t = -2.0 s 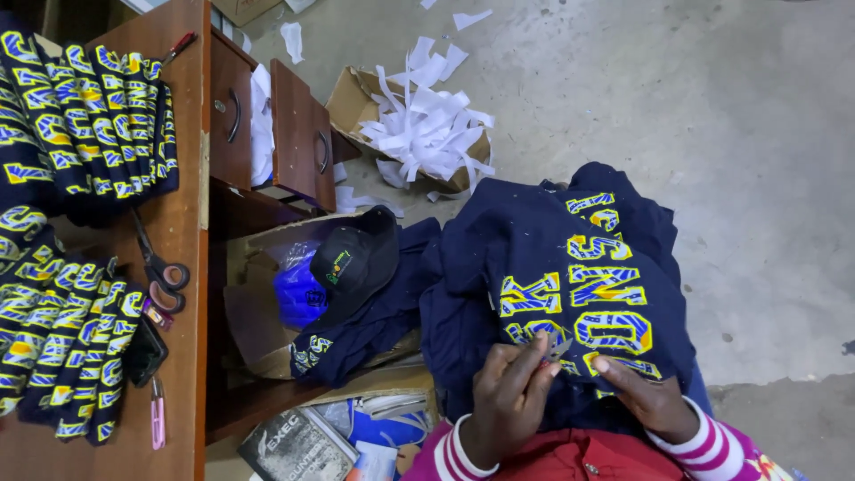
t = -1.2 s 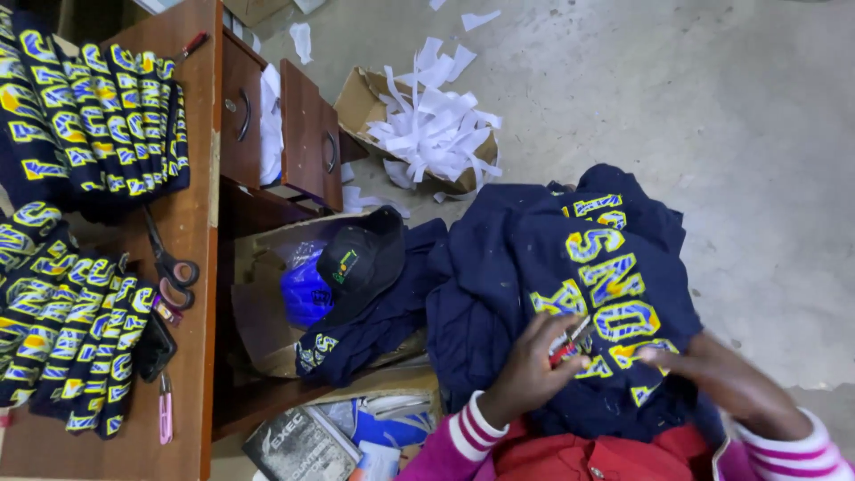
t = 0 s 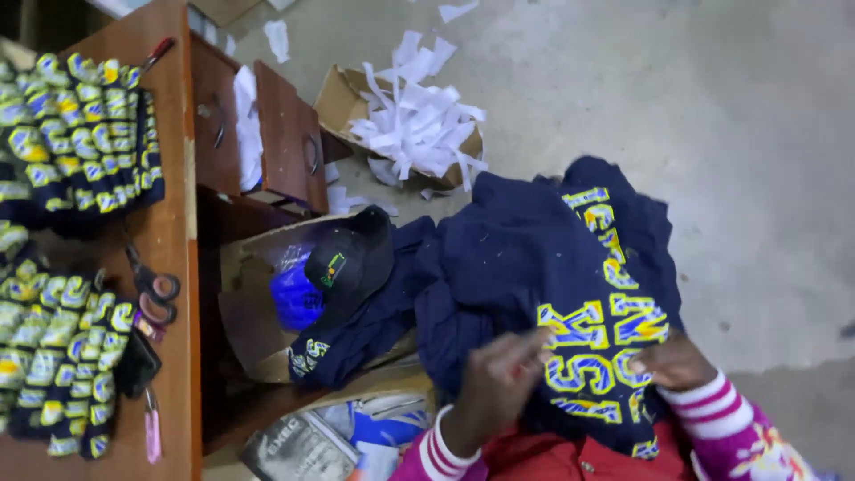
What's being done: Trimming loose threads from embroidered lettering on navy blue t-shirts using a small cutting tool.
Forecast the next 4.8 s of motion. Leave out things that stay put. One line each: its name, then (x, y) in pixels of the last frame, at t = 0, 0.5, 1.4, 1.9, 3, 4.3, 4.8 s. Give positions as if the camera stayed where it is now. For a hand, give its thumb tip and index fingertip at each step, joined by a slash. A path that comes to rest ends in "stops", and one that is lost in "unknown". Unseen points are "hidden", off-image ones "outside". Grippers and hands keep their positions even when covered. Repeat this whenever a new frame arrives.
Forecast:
small red-handled thread snips: (532, 358) (563, 371) (532, 347) (528, 334) (533, 358) (534, 365) (537, 363)
left hand: (547, 357)/(550, 334) (564, 361)/(582, 339) (540, 355)/(531, 307) (525, 337)/(529, 317) (531, 362)/(530, 337) (535, 367)/(532, 341) (549, 360)/(545, 332)
right hand: (622, 355)/(587, 292) (625, 305)/(571, 291) (583, 358)/(566, 339) (586, 352)/(562, 322) (607, 318)/(574, 315) (599, 346)/(565, 316) (570, 381)/(544, 335)

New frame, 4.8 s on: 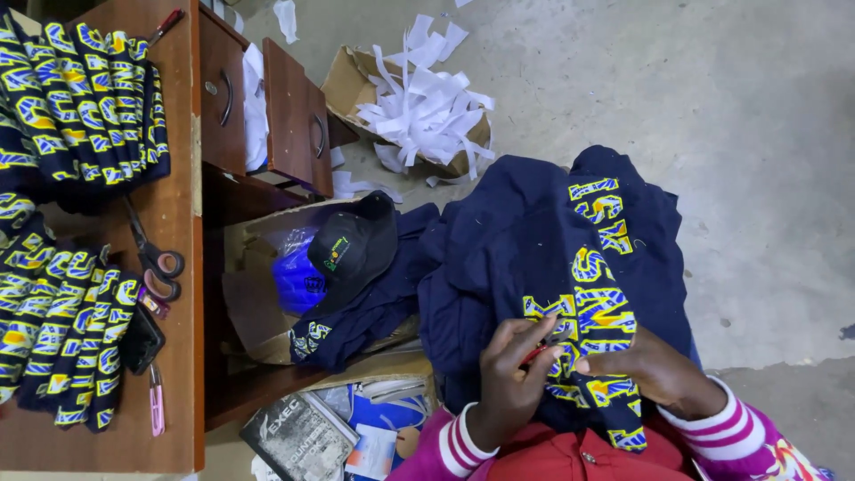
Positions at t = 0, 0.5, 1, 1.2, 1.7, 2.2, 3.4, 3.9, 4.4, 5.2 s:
navy shirt with yellow and blue lettering: (537, 294) (542, 292) (542, 294) (545, 293) (547, 294) (545, 295) (558, 297) stops
small red-handled thread snips: (542, 347) (545, 359) (550, 359) (551, 353) (555, 353) (553, 354) (564, 355) (572, 345) stops
left hand: (555, 345)/(552, 316) (549, 364)/(542, 337) (552, 359)/(551, 342) (550, 360)/(542, 337) (554, 359)/(548, 335) (550, 355)/(553, 332) (560, 364)/(567, 338) (566, 351)/(564, 322) stops
right hand: (575, 367)/(550, 320) (625, 351)/(576, 310) (628, 345)/(581, 306) (630, 345)/(584, 305) (632, 346)/(597, 299) (625, 366)/(627, 343) (617, 361)/(595, 308) (599, 369)/(588, 330) stops

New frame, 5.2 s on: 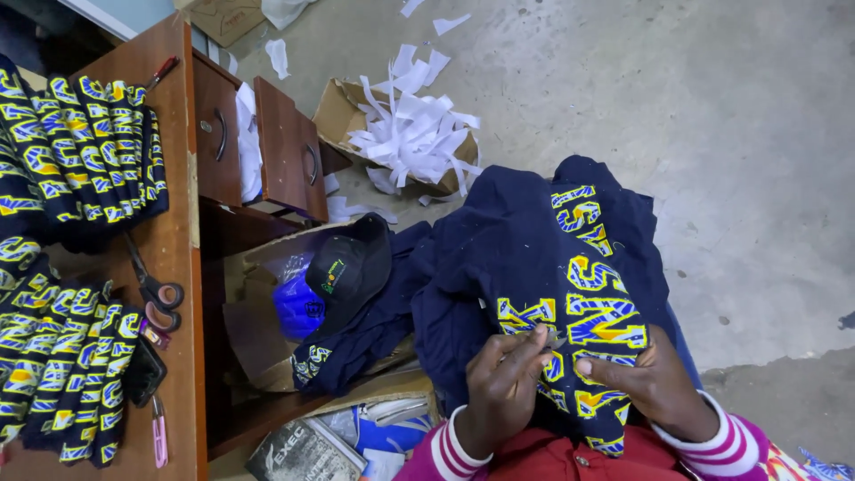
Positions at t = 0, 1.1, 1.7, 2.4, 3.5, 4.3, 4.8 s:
small red-handled thread snips: (548, 345) (551, 347) (562, 355) (542, 338) (540, 335) (468, 331) (584, 335)
left hand: (543, 351)/(540, 328) (542, 351)/(544, 331) (556, 360)/(561, 338) (535, 345)/(532, 323) (536, 340)/(532, 321) (486, 308)/(471, 272) (570, 346)/(572, 309)
right hand: (575, 368)/(564, 337) (575, 368)/(567, 337) (573, 370)/(566, 336) (576, 368)/(559, 344) (572, 376)/(555, 346) (577, 355)/(566, 287) (614, 330)/(606, 337)

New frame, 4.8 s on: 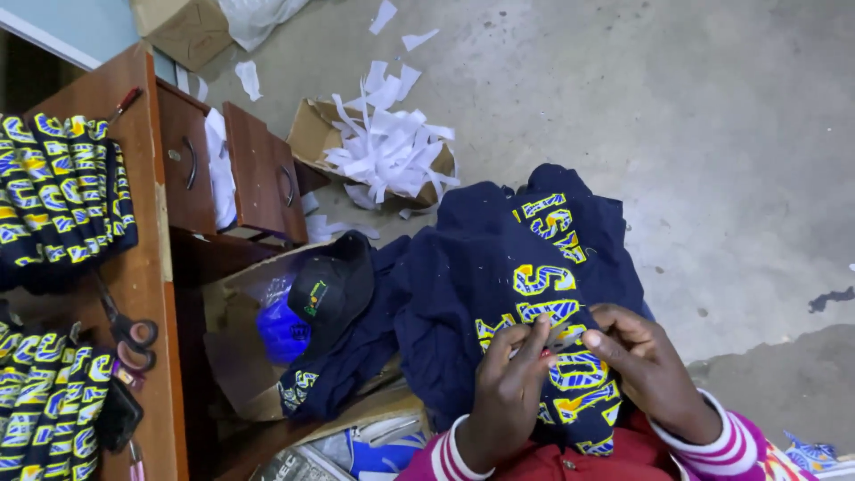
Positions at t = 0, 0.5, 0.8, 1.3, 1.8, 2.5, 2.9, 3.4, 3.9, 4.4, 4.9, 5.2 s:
navy shirt with yellow and blue lettering: (508, 321) (508, 320) (508, 320) (518, 327) (519, 329) (522, 329) (523, 328) (523, 328) (523, 327) (522, 328) (519, 327) (520, 320)
small red-handled thread snips: (557, 343) (547, 347) (554, 342) (575, 381) (578, 375) (589, 385) (592, 386) (591, 384) (597, 385) (598, 386) (541, 394) (596, 419)
left hand: (546, 354)/(544, 318) (540, 346)/(548, 328) (543, 347)/(543, 325) (566, 390)/(572, 363) (568, 386)/(572, 359) (577, 396)/(584, 374) (574, 396)/(583, 372) (573, 395)/(585, 374) (577, 395)/(589, 373) (568, 397)/(593, 374) (548, 394)/(551, 369) (578, 423)/(593, 407)
right hand: (587, 335)/(580, 343) (586, 339)/(587, 348) (586, 341)/(579, 347) (612, 314)/(614, 340) (602, 315)/(602, 341) (604, 306)/(628, 343) (604, 306)/(625, 340) (605, 304)/(625, 339) (605, 304)/(625, 339) (605, 302)/(621, 337) (591, 389)/(566, 364) (592, 357)/(570, 350)

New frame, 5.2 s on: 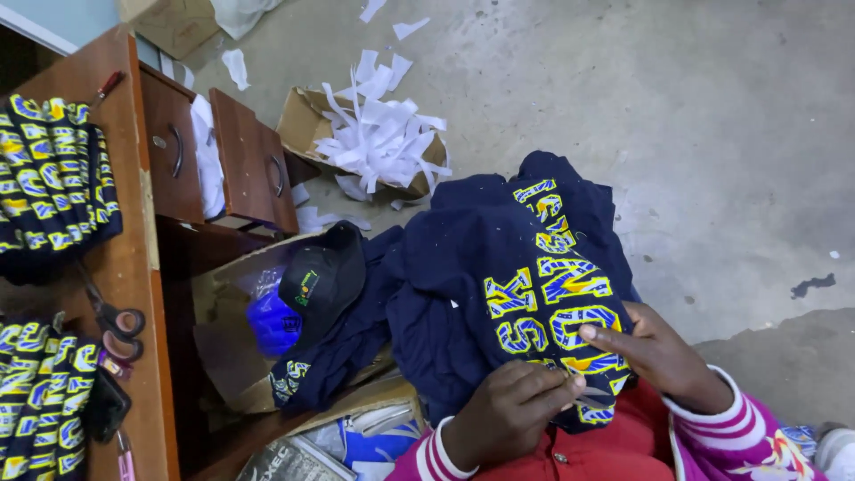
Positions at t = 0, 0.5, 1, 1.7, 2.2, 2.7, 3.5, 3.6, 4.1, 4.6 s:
navy shirt with yellow and blue lettering: (510, 302) (509, 303) (511, 303) (508, 303) (507, 304) (491, 308) (488, 292) (492, 294) (482, 294) (476, 300)
small red-handled thread snips: (585, 395) (552, 356) (551, 372) (543, 380) (463, 298) (463, 311) (463, 335) (409, 317) (483, 314) (488, 321)
left hand: (567, 400)/(582, 384) (524, 362)/(541, 347) (540, 382)/(545, 356) (542, 393)/(546, 355) (463, 288)/(457, 247) (491, 400)/(528, 408) (478, 327)/(510, 316) (414, 300)/(407, 274) (481, 331)/(470, 299) (488, 333)/(472, 309)
right hand: (582, 336)/(559, 330) (578, 337)/(561, 333) (577, 327)/(561, 328) (573, 310)/(549, 317) (592, 294)/(555, 283) (536, 361)/(522, 311) (532, 309)/(516, 285) (539, 311)/(522, 277) (532, 313)/(519, 297) (527, 306)/(518, 292)

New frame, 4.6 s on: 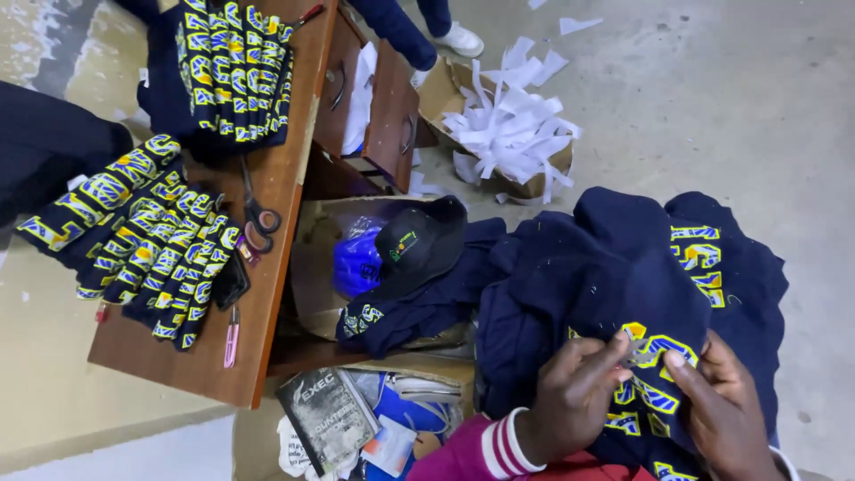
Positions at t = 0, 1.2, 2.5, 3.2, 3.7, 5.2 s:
right hand: (669, 357)/(661, 338) (665, 352)/(656, 333) (667, 354)/(698, 375) (672, 354)/(695, 369) (677, 352)/(707, 380) (679, 351)/(710, 384)

